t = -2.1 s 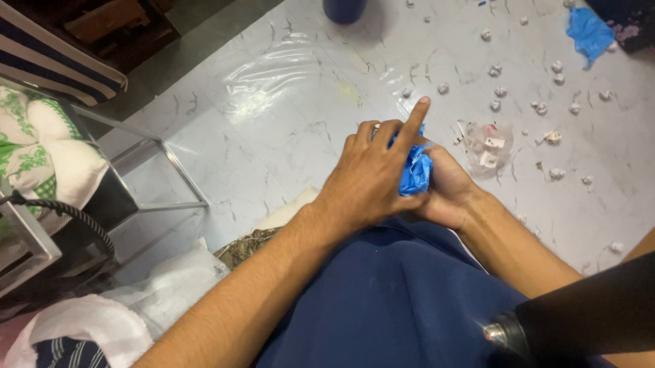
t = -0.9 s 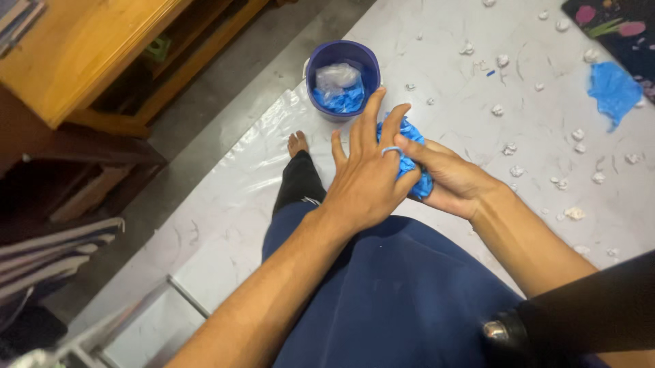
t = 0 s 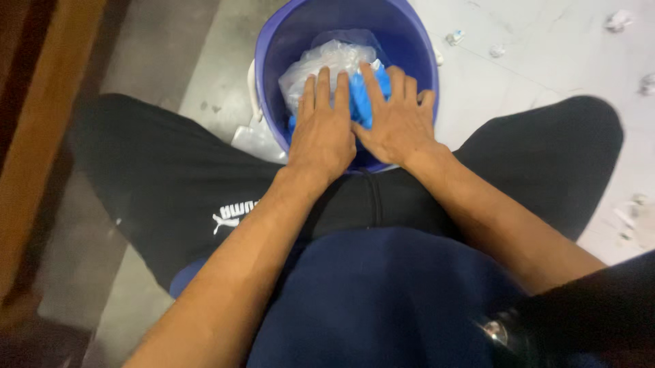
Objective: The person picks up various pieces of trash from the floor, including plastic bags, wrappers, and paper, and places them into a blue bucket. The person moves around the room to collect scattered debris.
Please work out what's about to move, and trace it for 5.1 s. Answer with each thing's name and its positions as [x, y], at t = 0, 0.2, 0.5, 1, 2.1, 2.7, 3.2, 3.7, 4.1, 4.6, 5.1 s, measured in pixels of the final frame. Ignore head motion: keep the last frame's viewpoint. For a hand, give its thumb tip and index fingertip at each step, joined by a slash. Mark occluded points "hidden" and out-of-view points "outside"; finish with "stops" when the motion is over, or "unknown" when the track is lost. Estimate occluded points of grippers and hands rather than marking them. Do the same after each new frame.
crumpled blue plastic bag: [362, 100] [357, 116] [355, 129] [359, 106] stops
left hand: [348, 136]/[340, 75] [347, 149]/[347, 92] [334, 149]/[338, 106] [318, 145]/[327, 112] unknown
right hand: [354, 128]/[371, 71] [356, 138]/[355, 99] [376, 135]/[343, 108] [343, 144]/[335, 95] unknown

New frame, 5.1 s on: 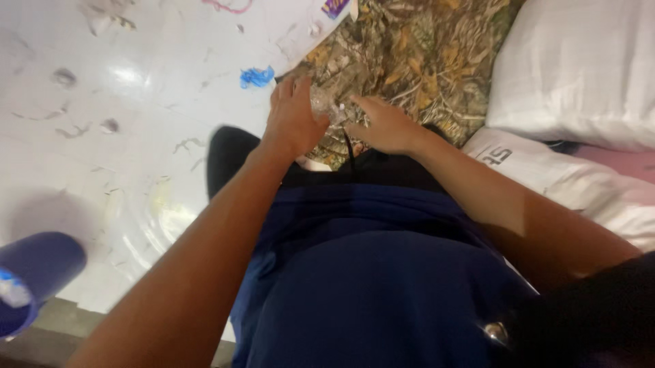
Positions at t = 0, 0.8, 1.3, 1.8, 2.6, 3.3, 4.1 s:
clear plastic wrapper: [327, 103] [324, 101] [326, 104] [322, 116] [243, 51] outside outside
left hand: [324, 120]/[303, 72] [328, 132]/[324, 90] [331, 120]/[319, 85] [313, 75]/[330, 83] [195, 50]/outside outside unknown
right hand: [350, 130]/[357, 96] [332, 123]/[342, 101] [333, 114]/[334, 109] [323, 89]/[317, 84] [269, 13]/outside unknown

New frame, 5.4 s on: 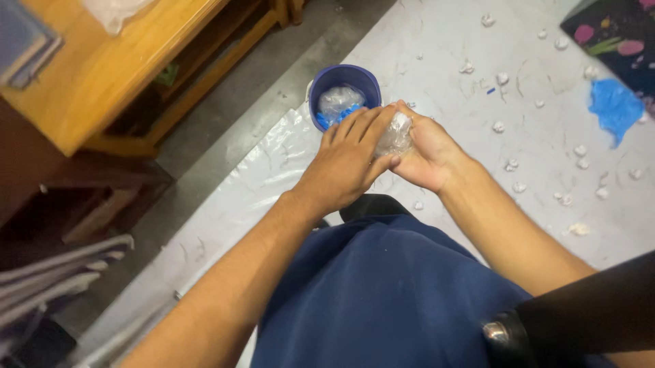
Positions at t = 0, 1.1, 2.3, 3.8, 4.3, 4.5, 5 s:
clear plastic wrapper: [394, 135] [334, 70] outside hidden hidden hidden hidden
left hand: [401, 165]/[392, 106] [327, 65]/[335, 63] [355, 49]/[378, 41] outside outside outside outside
right hand: [400, 100]/[376, 109] [366, 72]/[351, 81] [376, 70]/[363, 72] outside outside outside outside

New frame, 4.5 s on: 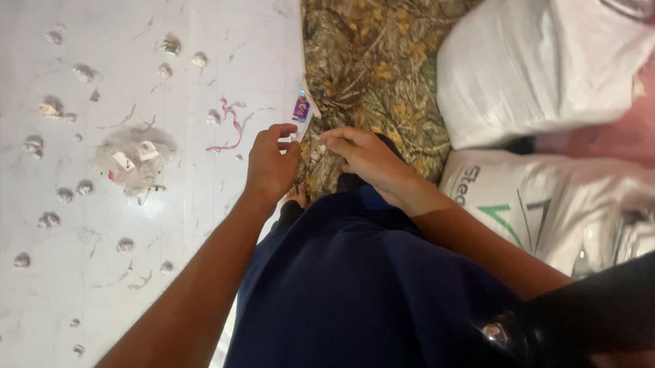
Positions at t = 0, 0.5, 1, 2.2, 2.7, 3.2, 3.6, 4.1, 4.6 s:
purple snack wrapper: [301, 107] [301, 107] [301, 107] [302, 100] [299, 92] [323, 44] [306, 28] [270, 68] [255, 113]
left hand: [294, 146]/[294, 131] [297, 80]/[291, 71] [340, 74]/[327, 76] [298, 114]/[297, 118] [291, 100]/[291, 100] [329, 56]/[328, 54] [311, 51]/[314, 55] [239, 98]/[235, 87] [250, 147]/[238, 138]
right hand: [329, 140]/[318, 140] [353, 62]/[343, 60] [383, 20]/[372, 21] [320, 93]/[312, 92] [310, 87]/[300, 81] [331, 46]/[326, 45] outside/[301, 9] [262, 58]/[238, 48] [232, 93]/[234, 106]

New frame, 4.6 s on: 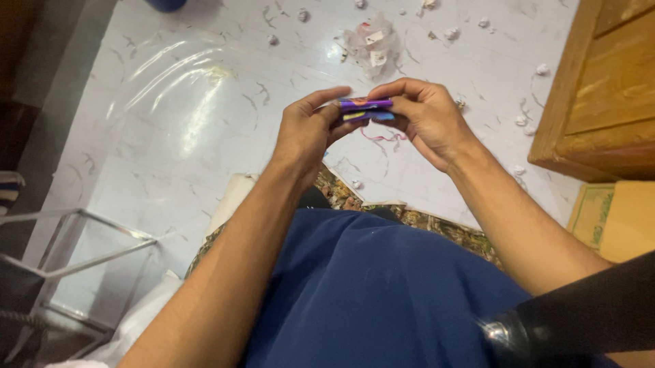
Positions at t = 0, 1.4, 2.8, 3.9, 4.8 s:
purple snack wrapper: [365, 109] outside outside hidden hidden
left hand: [342, 99]/[352, 96] outside outside outside [162, 3]/outside
right hand: [386, 99]/[376, 97] outside outside outside outside

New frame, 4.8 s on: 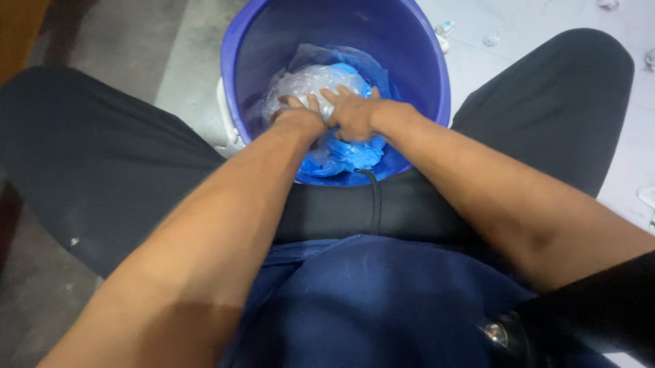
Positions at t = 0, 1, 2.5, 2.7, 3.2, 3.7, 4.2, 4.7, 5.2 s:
left hand: [311, 142]/[310, 96] [399, 303]/[390, 186] unknown
right hand: [345, 138]/[327, 126] outside unknown

